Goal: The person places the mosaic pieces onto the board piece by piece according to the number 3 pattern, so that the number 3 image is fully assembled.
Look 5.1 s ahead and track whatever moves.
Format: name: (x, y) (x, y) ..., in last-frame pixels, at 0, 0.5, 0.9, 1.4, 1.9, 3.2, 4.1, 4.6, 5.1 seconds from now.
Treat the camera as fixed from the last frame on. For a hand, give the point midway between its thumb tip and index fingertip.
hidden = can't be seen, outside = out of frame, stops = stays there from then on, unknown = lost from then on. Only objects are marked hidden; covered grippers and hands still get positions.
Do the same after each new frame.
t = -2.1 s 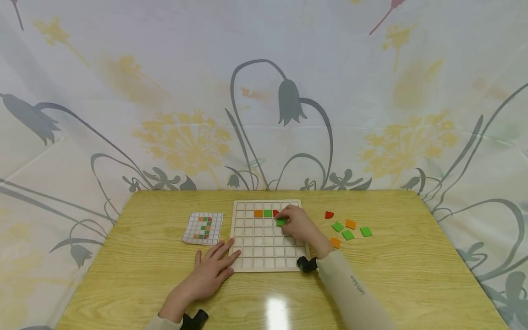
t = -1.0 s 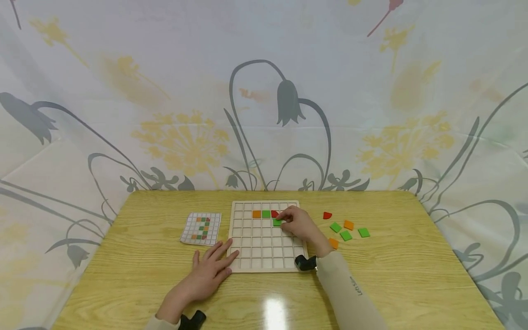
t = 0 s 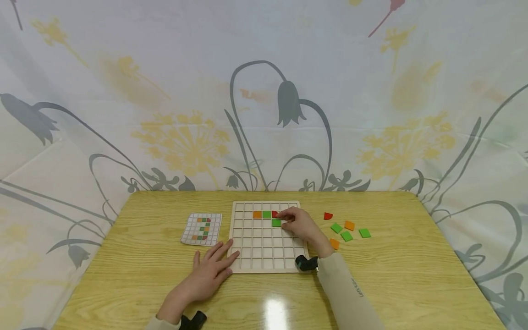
right hand: (281, 221) (284, 217) (296, 218) (312, 224) (325, 236) (336, 248) (336, 248) (336, 247) (325, 242)

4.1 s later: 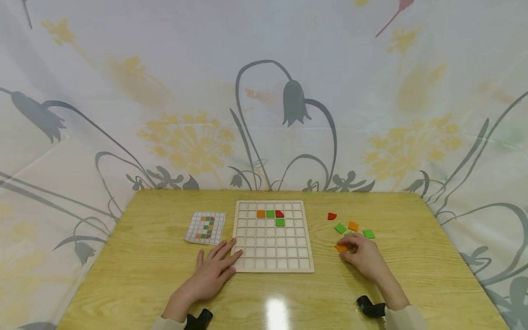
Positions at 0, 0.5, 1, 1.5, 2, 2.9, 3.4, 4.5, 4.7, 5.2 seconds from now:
orange square tile: (342, 248) (341, 248) (331, 242) (307, 237) (292, 234) (284, 233) stops
right hand: (339, 249) (339, 247) (328, 242) (306, 238) (291, 235) (285, 233) (285, 233) (283, 232) (283, 232) (286, 228)

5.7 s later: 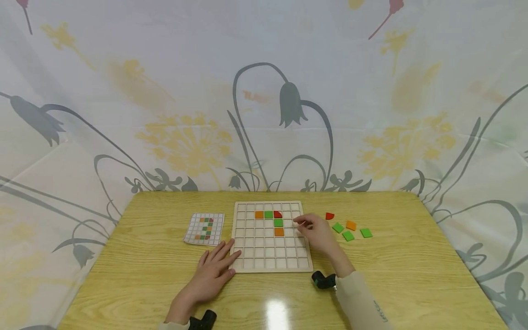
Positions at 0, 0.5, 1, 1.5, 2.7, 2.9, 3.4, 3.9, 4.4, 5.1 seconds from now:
green square tile: (366, 233) (366, 233) (366, 233) (366, 233) (368, 233) (368, 234) (367, 233) (359, 230) (339, 227) (297, 229)
right hand: (298, 224) (325, 222) (357, 226) (367, 231) (365, 233) (365, 234) (364, 233) (356, 231) (337, 227) (295, 229)

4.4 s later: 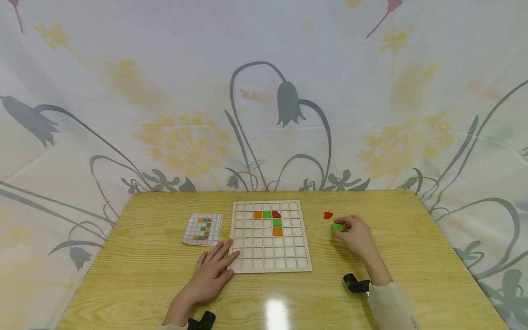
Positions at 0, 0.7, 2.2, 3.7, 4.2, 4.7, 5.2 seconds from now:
green square tile: (337, 226) (295, 229) (269, 231) stops
right hand: (336, 227) (294, 229) (268, 231) (277, 225) (291, 219) (316, 220) (344, 226)

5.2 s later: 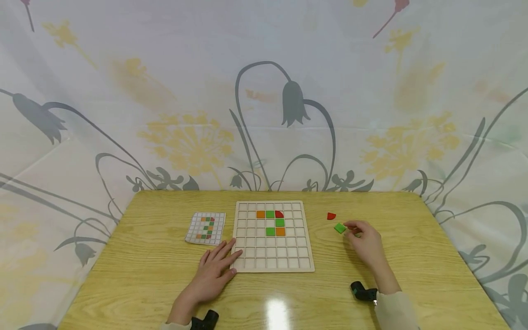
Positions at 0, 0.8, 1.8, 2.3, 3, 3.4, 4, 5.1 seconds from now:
green square tile: (350, 236) (350, 236) (350, 237) (350, 237) (351, 238) (350, 236) (325, 237) (286, 241)
right hand: (347, 227) (352, 236) (350, 238) (349, 238) (349, 237) (348, 234) (325, 236) (288, 243)

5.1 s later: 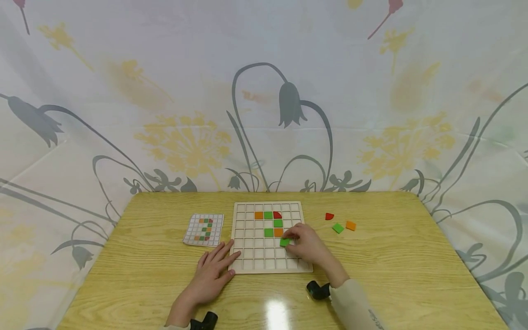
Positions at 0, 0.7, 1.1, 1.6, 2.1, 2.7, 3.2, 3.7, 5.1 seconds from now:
right hand: (287, 243) (284, 243) (283, 243) (282, 242) (282, 242) (283, 240) (290, 235) (312, 230) (351, 220)

